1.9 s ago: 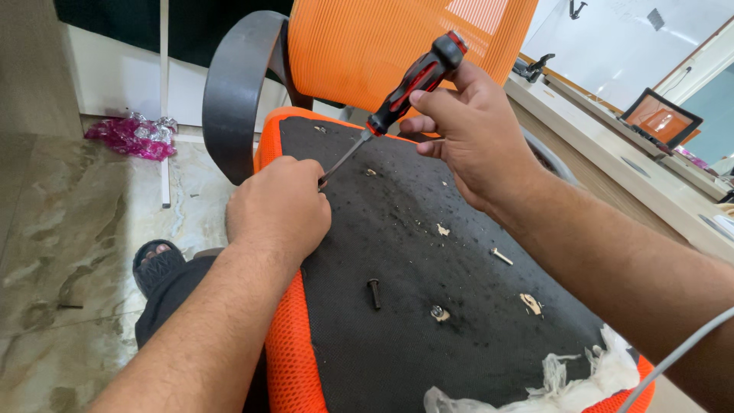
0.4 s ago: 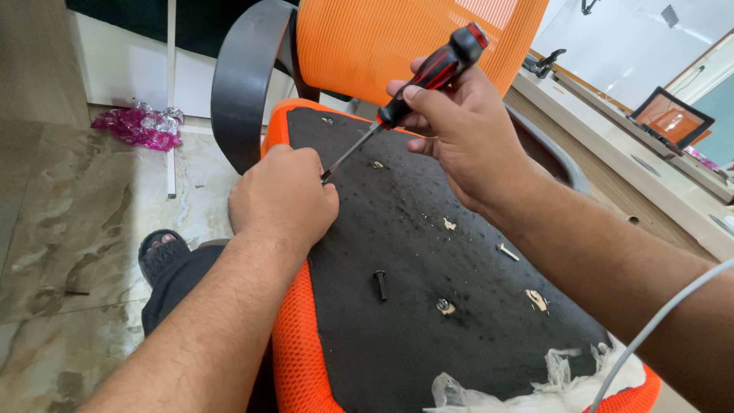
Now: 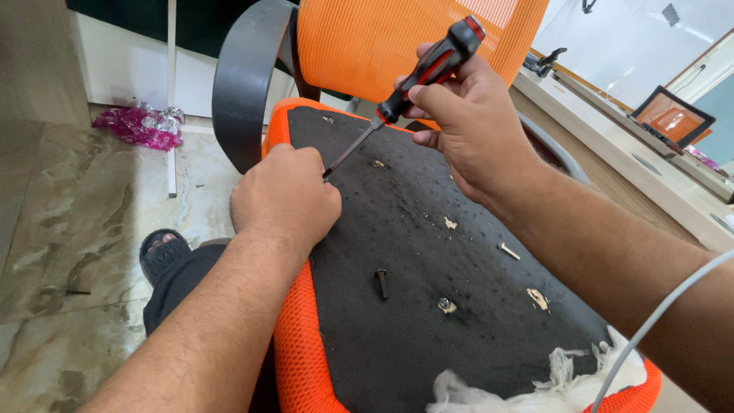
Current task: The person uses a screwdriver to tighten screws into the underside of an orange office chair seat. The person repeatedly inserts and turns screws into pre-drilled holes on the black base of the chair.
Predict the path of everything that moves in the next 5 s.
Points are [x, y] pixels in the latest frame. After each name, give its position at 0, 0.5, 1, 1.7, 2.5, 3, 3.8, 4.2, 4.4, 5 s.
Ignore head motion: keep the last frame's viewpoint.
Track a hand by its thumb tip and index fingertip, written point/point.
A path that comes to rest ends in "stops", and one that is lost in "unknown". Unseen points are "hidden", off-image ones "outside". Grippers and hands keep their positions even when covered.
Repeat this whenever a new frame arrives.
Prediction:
left hand: [324, 187]/[310, 179] [326, 186]/[309, 177] [321, 185]/[313, 177] [314, 184]/[322, 168] [324, 183]/[312, 171] stops
right hand: [415, 94]/[424, 55] [422, 88]/[431, 59] [415, 85]/[432, 47] [410, 91]/[417, 61] [415, 80]/[420, 55] [399, 89]/[425, 45] [394, 85]/[404, 64] [405, 91]/[416, 51] [394, 86]/[403, 56] [410, 87]/[416, 57]

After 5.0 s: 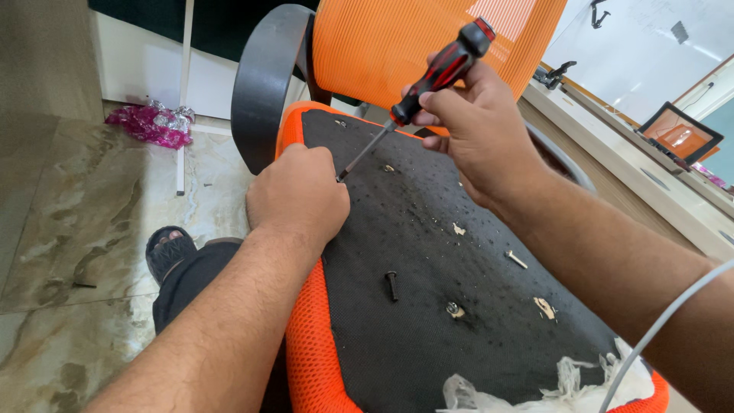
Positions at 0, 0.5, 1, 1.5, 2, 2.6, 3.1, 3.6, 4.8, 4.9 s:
right hand: [429, 95]/[434, 66] [414, 91]/[416, 75] [416, 88]/[420, 67] [419, 78]/[432, 52] [426, 88]/[437, 60] [420, 89]/[437, 59] [421, 82]/[434, 54] [424, 79]/[427, 69] [432, 102]/[436, 75] [427, 88]/[433, 80]

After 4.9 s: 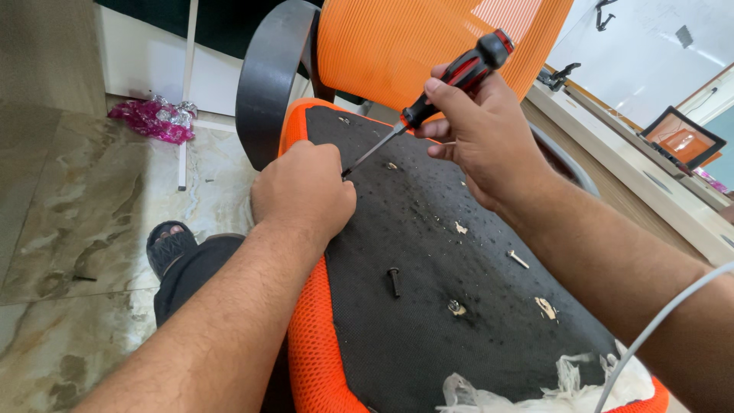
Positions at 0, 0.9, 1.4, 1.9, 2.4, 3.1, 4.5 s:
red and black screwdriver: [425, 106] [422, 97] [425, 102] [429, 109] [429, 106] [430, 104] [421, 92]
right hand: [436, 86]/[441, 78] [425, 101]/[440, 60] [438, 103]/[443, 68] [439, 96]/[452, 75] [440, 81]/[447, 75] [439, 88]/[453, 77] [425, 74]/[433, 54]

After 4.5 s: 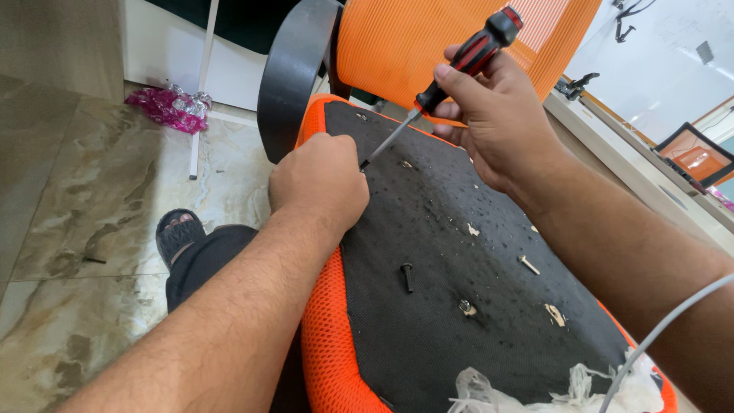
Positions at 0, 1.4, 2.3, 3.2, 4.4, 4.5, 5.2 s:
red and black screwdriver: [438, 91] [436, 89] [439, 91] [438, 90] [473, 98] [485, 109] [520, 214]
black screw: [364, 165] [362, 167] [361, 168] [362, 169] [369, 164] [377, 170] [413, 237]
left hand: [352, 175]/[341, 165] [353, 180]/[342, 170] [356, 179]/[342, 169] [358, 180]/[343, 171] [364, 172]/[356, 165] [368, 179]/[361, 173] [398, 245]/[394, 237]
right hand: [444, 73]/[452, 53] [452, 84]/[472, 28] [451, 89]/[464, 39] [441, 85]/[451, 57] [484, 80]/[493, 54] [498, 89]/[507, 62] [543, 198]/[539, 186]

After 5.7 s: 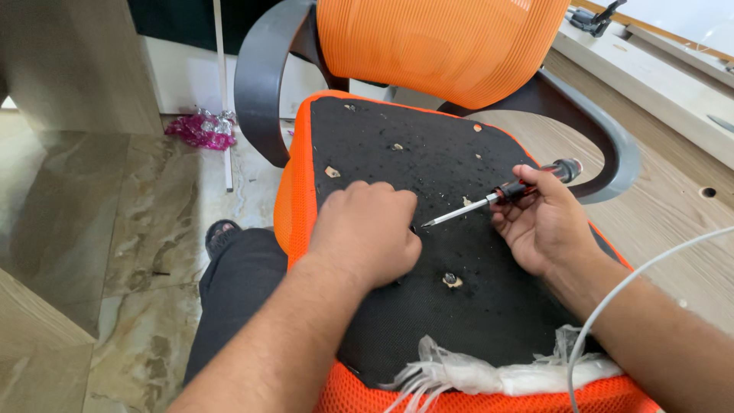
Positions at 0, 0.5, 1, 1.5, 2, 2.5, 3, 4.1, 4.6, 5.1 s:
red and black screwdriver: [505, 194] [511, 201] [540, 201] [544, 204] [537, 202] [523, 197] [502, 191] [535, 192] [519, 190] [524, 193]
left hand: [405, 234]/[397, 222] [431, 244]/[418, 218] [418, 254]/[413, 252] [447, 283]/[440, 278] [442, 285]/[445, 274] [440, 285]/[436, 279] [445, 285]/[444, 274] [451, 285]/[438, 282] [445, 287]/[440, 280] [446, 288]/[444, 275]
right hand: [527, 169]/[519, 172] [537, 172]/[527, 179] [571, 163]/[559, 165] [566, 170]/[559, 157] [542, 174]/[545, 152] [514, 179]/[534, 146] [504, 185]/[498, 146] [575, 63]/[536, 118] [512, 136]/[535, 167] [505, 182]/[482, 146]

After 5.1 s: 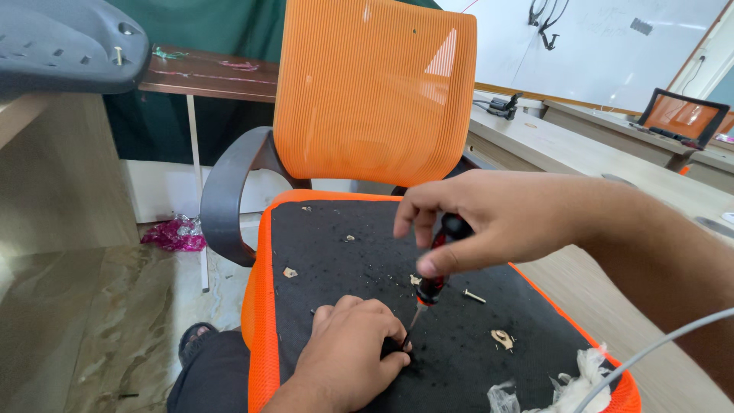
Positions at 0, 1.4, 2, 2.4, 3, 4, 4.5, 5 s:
red and black screwdriver: [432, 281] [446, 281] [444, 278] [449, 285] [453, 277] [452, 281] [442, 293] [449, 280]
right hand: [412, 276]/[399, 245] [440, 266]/[456, 251] [428, 243]/[434, 242] [439, 273]/[467, 262] [446, 231]/[478, 243] [437, 253]/[460, 260] [446, 285]/[485, 275] [470, 293]/[469, 274]

